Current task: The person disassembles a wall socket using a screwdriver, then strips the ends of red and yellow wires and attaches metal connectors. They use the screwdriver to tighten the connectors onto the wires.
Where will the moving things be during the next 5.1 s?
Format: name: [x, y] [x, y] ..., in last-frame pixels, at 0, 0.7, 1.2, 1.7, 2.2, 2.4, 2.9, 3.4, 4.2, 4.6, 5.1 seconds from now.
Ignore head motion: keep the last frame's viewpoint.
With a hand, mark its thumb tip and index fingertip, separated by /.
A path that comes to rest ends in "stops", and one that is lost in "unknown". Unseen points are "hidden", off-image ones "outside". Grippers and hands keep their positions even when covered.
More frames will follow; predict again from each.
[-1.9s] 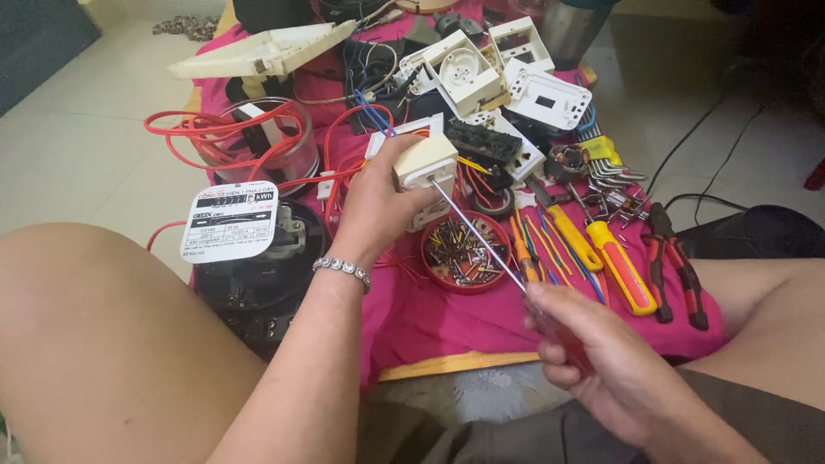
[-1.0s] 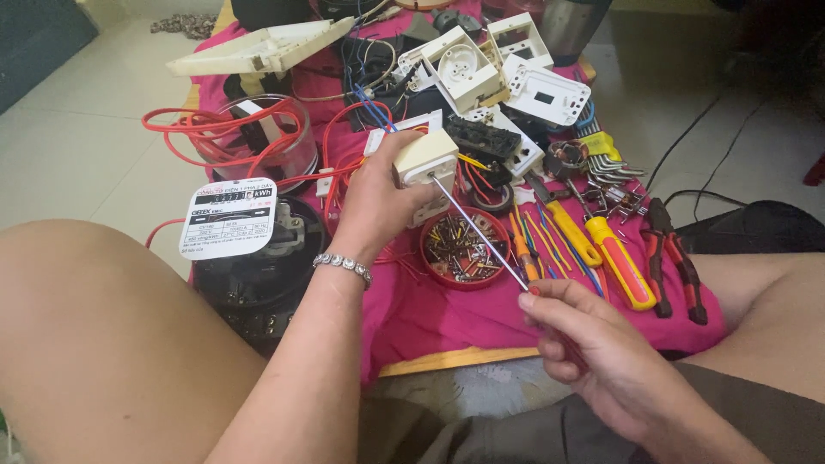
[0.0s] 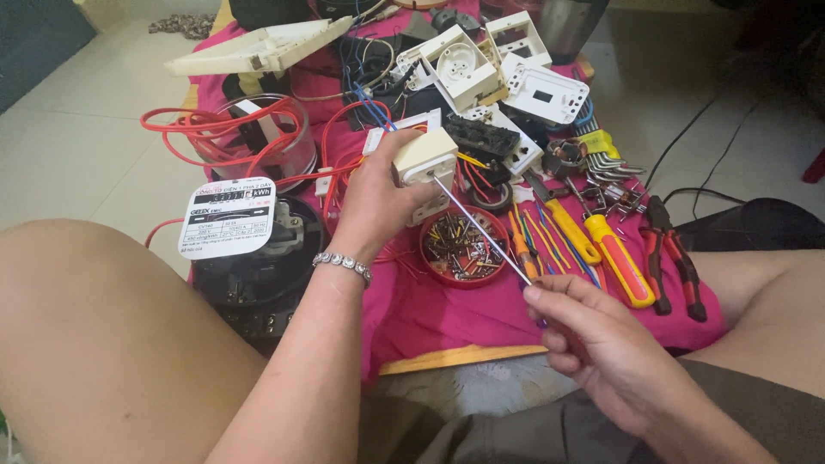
right hand: [539, 293]/[530, 289] [539, 295]/[532, 289] [538, 296]/[529, 292] [552, 282]/[510, 306] [547, 282]/[510, 310] [544, 281]/[526, 302] [547, 280]/[509, 312] [540, 287]/[514, 307] [540, 281]/[523, 307] [548, 278]/[507, 293] [545, 269]/[506, 272]

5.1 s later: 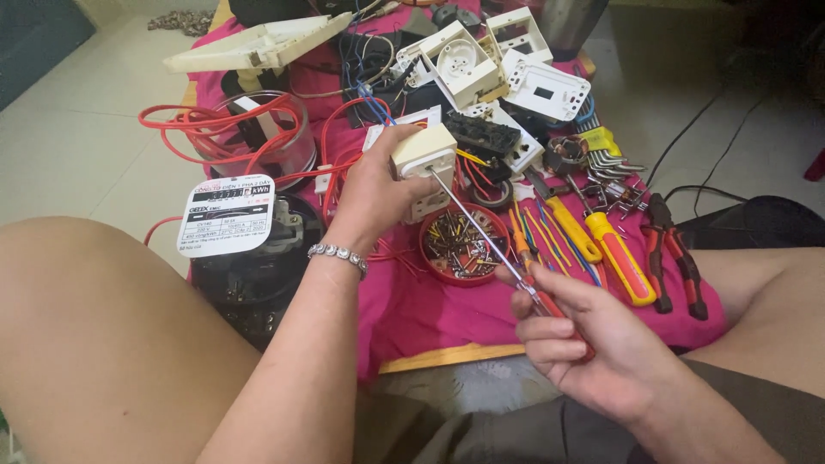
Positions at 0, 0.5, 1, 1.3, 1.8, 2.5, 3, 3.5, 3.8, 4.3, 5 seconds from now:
long red-handled screwdriver: [518, 276] [514, 274] [510, 273] [512, 270] [505, 272] [506, 270] [510, 265] [503, 271] [506, 270] [500, 275] [496, 268]
right hand: [544, 268]/[505, 271] [538, 268]/[515, 268] [504, 289]/[493, 249] [537, 257]/[494, 257] [516, 270]/[489, 254] [519, 270]/[494, 263] [520, 278]/[507, 261] [517, 279]/[501, 274] [519, 283]/[501, 265] [502, 289]/[492, 268] [505, 280]/[488, 261]

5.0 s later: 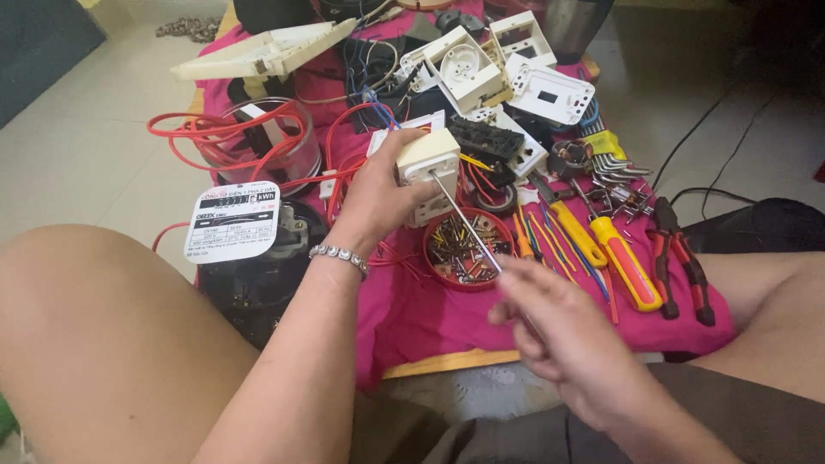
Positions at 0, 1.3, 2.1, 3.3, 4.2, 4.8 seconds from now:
white wall socket with cream box and blue wires: [428, 173] [411, 162] [413, 171] [413, 178] [427, 238] [440, 248]
long red-handled screwdriver: [500, 271] [594, 247] hidden hidden [565, 360] [565, 360]
white mounting plate with small rectangular hole: [550, 94] [550, 94] [550, 94] [550, 94] [550, 94] [594, 141]
left hand: [430, 194]/[423, 137] [430, 165]/[384, 113] [379, 117]/[388, 126] [368, 142]/[372, 122] [449, 243]/[404, 172] [467, 257]/[419, 190]
right hand: [509, 283]/[492, 264] [589, 264]/[592, 241] [468, 224]/[487, 179] [431, 238]/[448, 163] [618, 190]/[651, 172] [625, 176]/[658, 160]

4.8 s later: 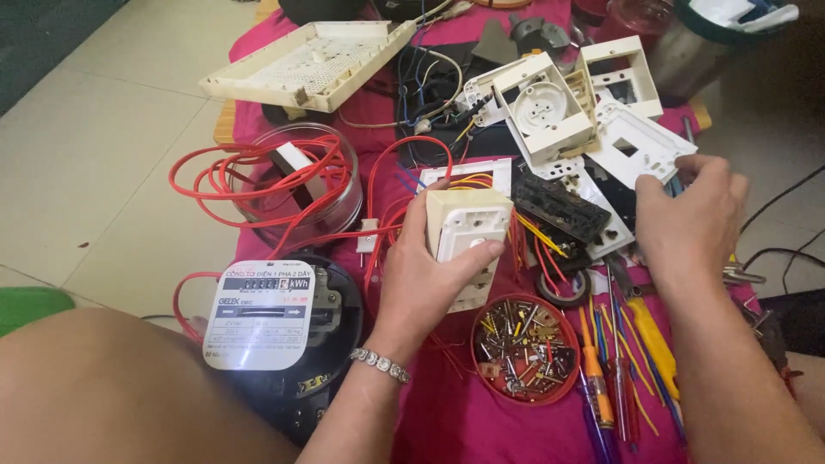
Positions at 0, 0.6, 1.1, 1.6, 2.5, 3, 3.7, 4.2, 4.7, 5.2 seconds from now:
white wall socket with cream box and blue wires: [467, 245] [481, 248] [462, 241] [426, 192] [431, 180] [438, 185] [448, 185] [452, 184] [454, 181] [448, 172]
white socket cover frame: [465, 182] [465, 182] [508, 201] [528, 157] [452, 197] [456, 200] [460, 200] [457, 203] [457, 200] [447, 191]
white mounting plate with small rectangular hole: [632, 146] [564, 124] stops
left hand: [495, 255]/[447, 186] [510, 258]/[459, 197] [490, 228]/[429, 182] [441, 143]/[400, 139] [409, 122]/[400, 135] [421, 124]/[406, 140] [429, 136]/[443, 152] [489, 186]/[446, 161] [486, 186]/[442, 153] [461, 156]/[406, 125]
right hand: [652, 184]/[686, 170] [523, 216]/[523, 203] [545, 210]/[547, 197] [594, 174]/[597, 179] [507, 215]/[512, 221] [505, 219]/[506, 224] [509, 223]/[498, 223] [504, 221]/[502, 216] [502, 219]/[495, 196] [498, 218]/[486, 203]

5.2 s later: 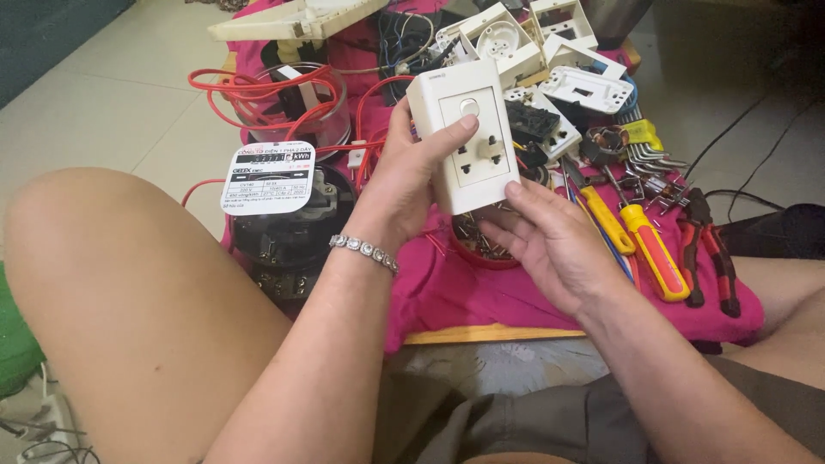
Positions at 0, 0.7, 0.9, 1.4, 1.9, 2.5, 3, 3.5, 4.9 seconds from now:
white wall socket with cream box and blue wires: [463, 138] [485, 136] [490, 139] [506, 161] [508, 166] [513, 175] [516, 177] [516, 173] [486, 168]
white socket cover frame: [470, 138] [486, 142] [491, 144] [505, 169] [507, 174] [513, 185] [513, 192] [513, 189] [479, 173]
left hand: [480, 116]/[419, 91] [481, 158]/[462, 56] [486, 170]/[471, 59] [499, 185]/[492, 89] [497, 188]/[498, 102] [504, 204]/[504, 110] [508, 175]/[506, 102] [510, 173]/[512, 112] [462, 106]/[480, 89]
right hand: [514, 186]/[501, 173] [522, 201]/[508, 154] [523, 204]/[510, 158] [537, 190]/[525, 139] [540, 188]/[527, 149] [556, 172]/[540, 126] [559, 173]/[550, 130] [557, 175]/[553, 127] [514, 189]/[520, 145]

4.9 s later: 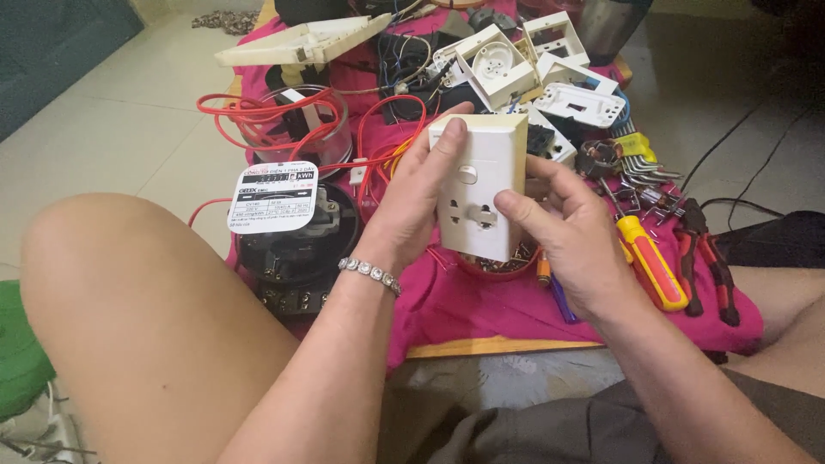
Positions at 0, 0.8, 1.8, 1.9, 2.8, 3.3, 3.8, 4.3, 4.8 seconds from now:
white wall socket with cream box and blue wires: [480, 184] [460, 169] [465, 157] [465, 158] [460, 162] [463, 161] [481, 173] [442, 171] [437, 178]
white socket cover frame: [473, 189] [452, 174] [454, 163] [454, 163] [446, 168] [453, 166] [474, 201] [458, 204] [442, 207]
left hand: [454, 128]/[472, 109] [429, 113]/[433, 83] [381, 132]/[431, 123] [380, 135]/[429, 124] [377, 150]/[427, 137] [378, 143]/[424, 134] [413, 115]/[442, 140] [355, 142]/[418, 135] [363, 149]/[413, 144]
right hand: [507, 204]/[512, 162] [493, 220]/[501, 162] [478, 227]/[493, 167] [479, 226]/[489, 173] [469, 232]/[488, 174] [450, 224]/[492, 162] [507, 219]/[515, 153] [491, 204]/[511, 151] [443, 233]/[487, 173]

